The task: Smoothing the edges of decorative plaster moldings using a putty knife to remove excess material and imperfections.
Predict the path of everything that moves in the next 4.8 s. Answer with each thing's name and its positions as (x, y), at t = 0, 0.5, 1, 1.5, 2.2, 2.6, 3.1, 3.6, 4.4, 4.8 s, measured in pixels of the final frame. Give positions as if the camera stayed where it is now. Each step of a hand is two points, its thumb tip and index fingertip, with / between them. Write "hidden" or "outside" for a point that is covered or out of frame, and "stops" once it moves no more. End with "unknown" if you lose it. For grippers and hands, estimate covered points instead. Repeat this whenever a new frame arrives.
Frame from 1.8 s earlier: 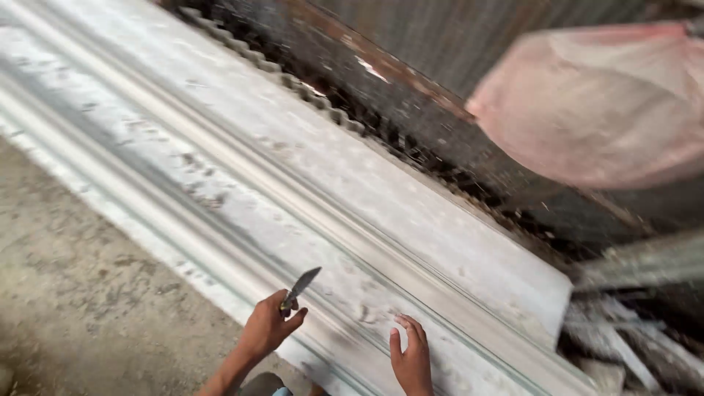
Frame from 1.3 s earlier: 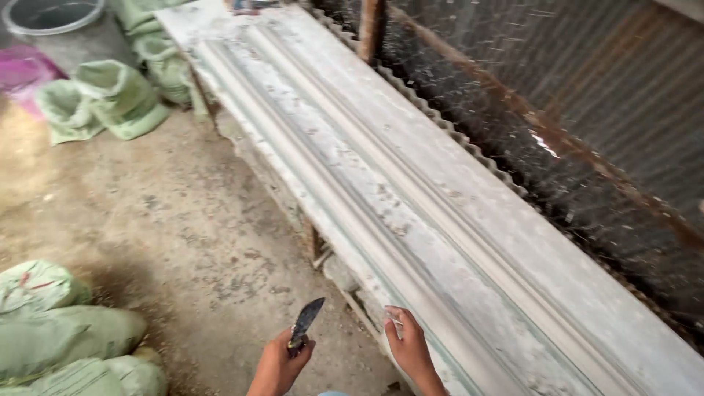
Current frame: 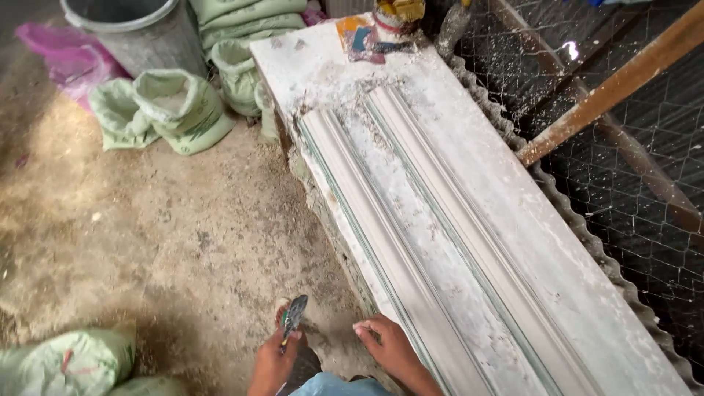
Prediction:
plaster-speckled putty knife: (292, 320) (307, 206) (361, 176) (367, 185) (333, 123) (344, 139) (336, 123) (354, 129) (308, 110) (330, 85)
left hand: (295, 336)/(293, 332) (306, 199)/(307, 222) (347, 160)/(344, 148) (355, 184)/(363, 184) (321, 116)/(330, 120) (332, 135)/(341, 134) (324, 119)/(334, 119) (315, 107)/(321, 102) (308, 93)/(316, 108) (317, 81)/(320, 87)
right hand: (357, 329)/(354, 327) (326, 235)/(332, 219) (360, 187)/(367, 180) (365, 185)/(371, 182) (332, 126)/(336, 125) (343, 137)/(348, 139) (334, 123)/(338, 124) (351, 131)/(356, 141) (312, 102)/(318, 114) (340, 168)/(355, 165)

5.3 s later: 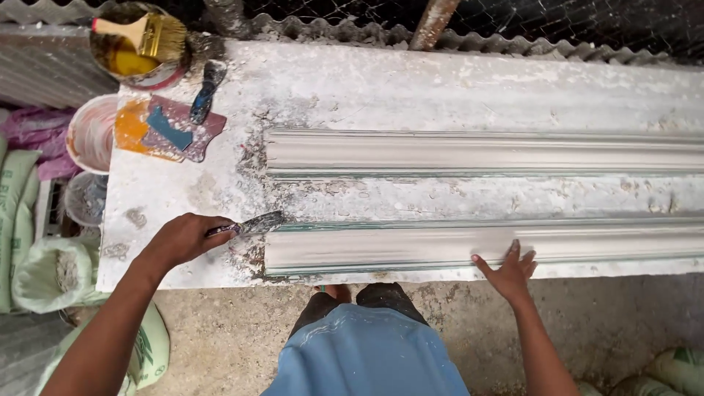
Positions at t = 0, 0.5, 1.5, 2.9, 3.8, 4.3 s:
plaster-speckled putty knife: (248, 227) (386, 222) (464, 229) (405, 235) (435, 231) (491, 229)
left hand: (230, 236)/(231, 226) (375, 232)/(382, 225) (443, 239)/(465, 237) (368, 246)/(395, 241) (386, 230)/(437, 231) (455, 231)/(490, 232)
right hand: (472, 258)/(516, 242) (473, 254)/(529, 248) (475, 250)/(529, 247) (571, 250)/(603, 247) (552, 249)/(600, 250) (550, 247)/(599, 248)

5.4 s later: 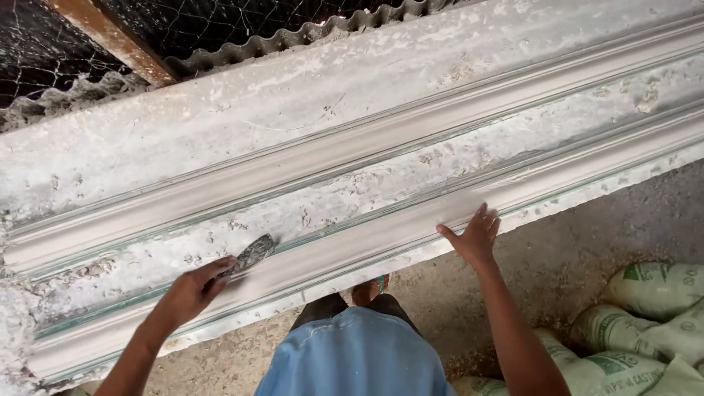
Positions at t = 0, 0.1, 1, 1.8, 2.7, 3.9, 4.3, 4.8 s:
plaster-speckled putty knife: (242, 262) (247, 259) (315, 247) (321, 229) (523, 158) (448, 184) (484, 169) (605, 133)
left hand: (230, 281)/(236, 262) (233, 275)/(238, 256) (275, 267)/(307, 256) (301, 249)/(314, 229) (510, 167)/(515, 160) (431, 196)/(441, 187) (472, 182)/(474, 172) (597, 136)/(591, 134)
right hand: (437, 228)/(487, 205) (436, 227)/(485, 205) (429, 224)/(481, 211) (431, 224)/(484, 209) (442, 229)/(482, 209) (545, 184)/(591, 170) (546, 183)/(592, 169) (602, 179)/(604, 167)

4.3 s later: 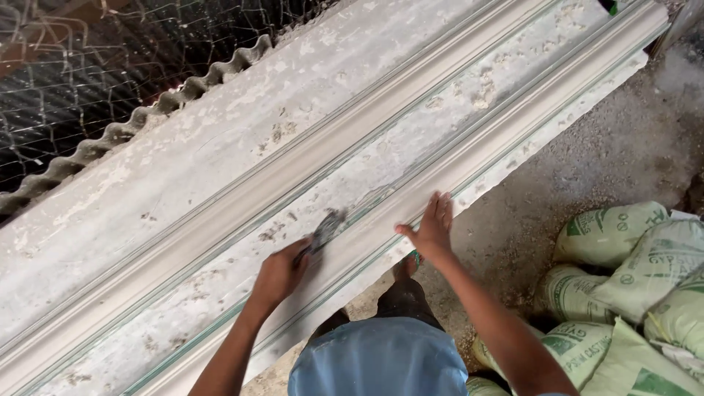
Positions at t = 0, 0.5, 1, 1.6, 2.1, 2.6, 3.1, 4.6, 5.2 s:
plaster-speckled putty knife: (319, 236) (427, 161) (403, 192) (372, 205) (460, 130) (505, 107) (514, 109) (474, 121) (584, 37)
left hand: (306, 258)/(311, 242) (416, 171)/(417, 165) (381, 222)/(401, 207) (354, 227)/(370, 211) (451, 149)/(454, 139) (486, 127)/(498, 115) (497, 133)/(511, 123) (465, 138)/(466, 127) (578, 51)/(575, 45)
right hand: (392, 227)/(437, 195) (441, 209)/(450, 187) (475, 161)/(513, 132) (478, 162)/(515, 130) (470, 168)/(513, 133) (568, 93)/(588, 65) (563, 95)/(593, 58) (567, 92)/(597, 57) (570, 89)/(600, 54)

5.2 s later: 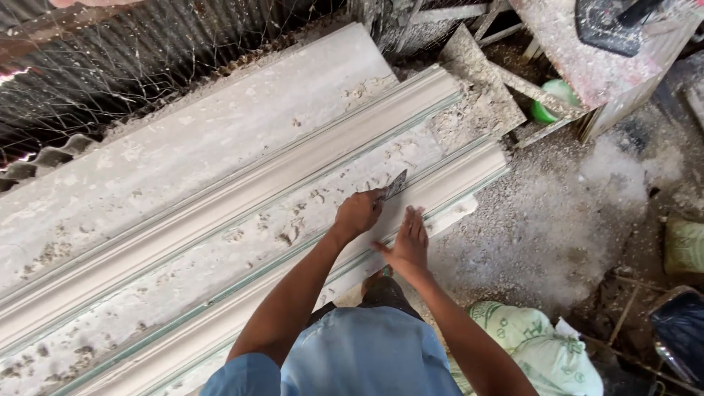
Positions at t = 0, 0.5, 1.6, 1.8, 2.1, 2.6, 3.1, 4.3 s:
plaster-speckled putty knife: (389, 189) (267, 279) (301, 242) (358, 205) (444, 158) (362, 216) (491, 139) (447, 167)
left hand: (379, 204)/(384, 194) (217, 311)/(259, 287) (290, 263)/(291, 250) (348, 223)/(351, 212) (433, 171)/(437, 160) (310, 241)/(355, 226) (472, 156)/(482, 153) (418, 190)/(435, 180)
right hand: (368, 243)/(409, 207) (419, 213)/(463, 185) (416, 214)/(459, 186) (416, 214)/(459, 186) (415, 214)/(460, 186) (457, 187)/(497, 160) (454, 189)/(498, 161) (451, 191)/(492, 164)

